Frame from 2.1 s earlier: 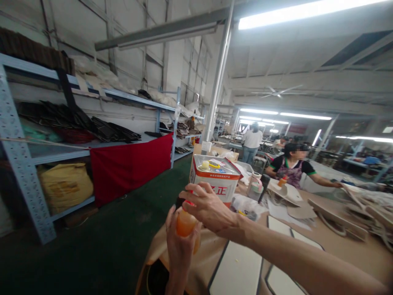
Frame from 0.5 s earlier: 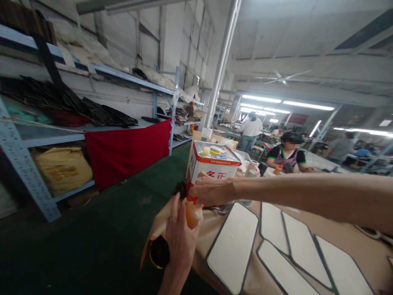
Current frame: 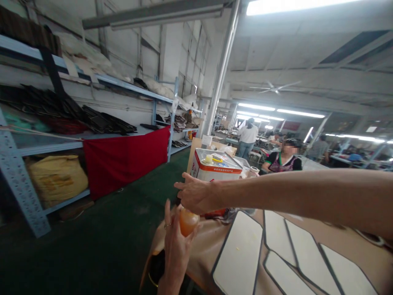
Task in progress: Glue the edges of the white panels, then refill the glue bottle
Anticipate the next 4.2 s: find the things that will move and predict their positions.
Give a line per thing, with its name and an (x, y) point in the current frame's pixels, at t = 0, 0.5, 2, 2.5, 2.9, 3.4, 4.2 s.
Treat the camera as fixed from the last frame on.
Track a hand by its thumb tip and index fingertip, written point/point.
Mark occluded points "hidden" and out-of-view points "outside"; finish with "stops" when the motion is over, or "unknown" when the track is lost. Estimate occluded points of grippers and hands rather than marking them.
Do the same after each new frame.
amber glue squeeze bottle with red nozzle cap: (188, 221) (195, 215) (199, 243) (206, 234) (207, 239) (205, 245) (205, 236)
left hand: (194, 220)/(182, 206) (202, 215)/(191, 200) (206, 243)/(193, 230) (210, 234)/(201, 225) (212, 240)/(201, 229) (210, 246)/(200, 233) (207, 241)/(199, 225)
right hand: (189, 206)/(193, 208) (195, 205)/(196, 199) (200, 231)/(202, 233) (205, 225)/(207, 226) (207, 230)/(209, 231) (206, 242)/(208, 235) (205, 234)/(207, 230)

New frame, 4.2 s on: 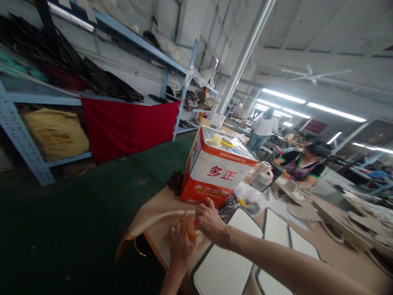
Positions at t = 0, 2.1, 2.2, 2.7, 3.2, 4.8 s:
left hand: (193, 234)/(188, 215) (194, 224)/(188, 210) (194, 224)/(188, 210) (193, 223)/(182, 208) (192, 227)/(178, 210) (201, 239)/(189, 216)
right hand: (193, 228)/(196, 223) (201, 198)/(196, 190) (208, 189)/(203, 177) (197, 221)/(194, 216) (195, 222)/(192, 224) (204, 227)/(201, 224)

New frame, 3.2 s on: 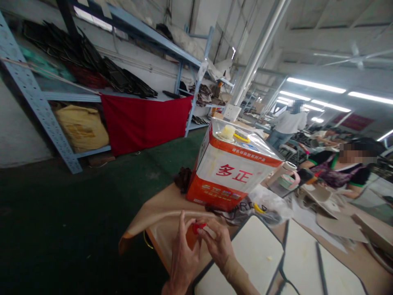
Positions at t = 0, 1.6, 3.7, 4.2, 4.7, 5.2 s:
amber glue squeeze bottle with red nozzle cap: (193, 234) (200, 241) hidden hidden hidden (212, 289)
left hand: (196, 232)/(181, 211) (205, 247)/(194, 218) unknown
right hand: (199, 228)/(195, 229) (208, 237)/(205, 231) unknown

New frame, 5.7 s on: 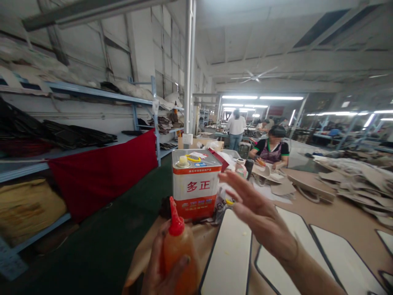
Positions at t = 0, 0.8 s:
amber glue squeeze bottle with red nozzle cap: (180, 254) (190, 228)
left hand: (178, 251)/(165, 223) (196, 231)/(180, 211)
right hand: (233, 206)/(228, 174) (184, 216)/(185, 211)

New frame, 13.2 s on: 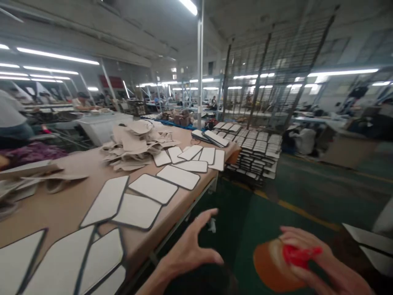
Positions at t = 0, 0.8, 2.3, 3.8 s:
amber glue squeeze bottle with red nozzle cap: (282, 263) (262, 160) (231, 143) hidden
left hand: (222, 261)/(214, 211) (268, 169)/(256, 156) (233, 143)/(227, 144) unknown
right hand: (293, 264)/(285, 243) (267, 158)/(260, 154) (233, 139)/(228, 136) unknown

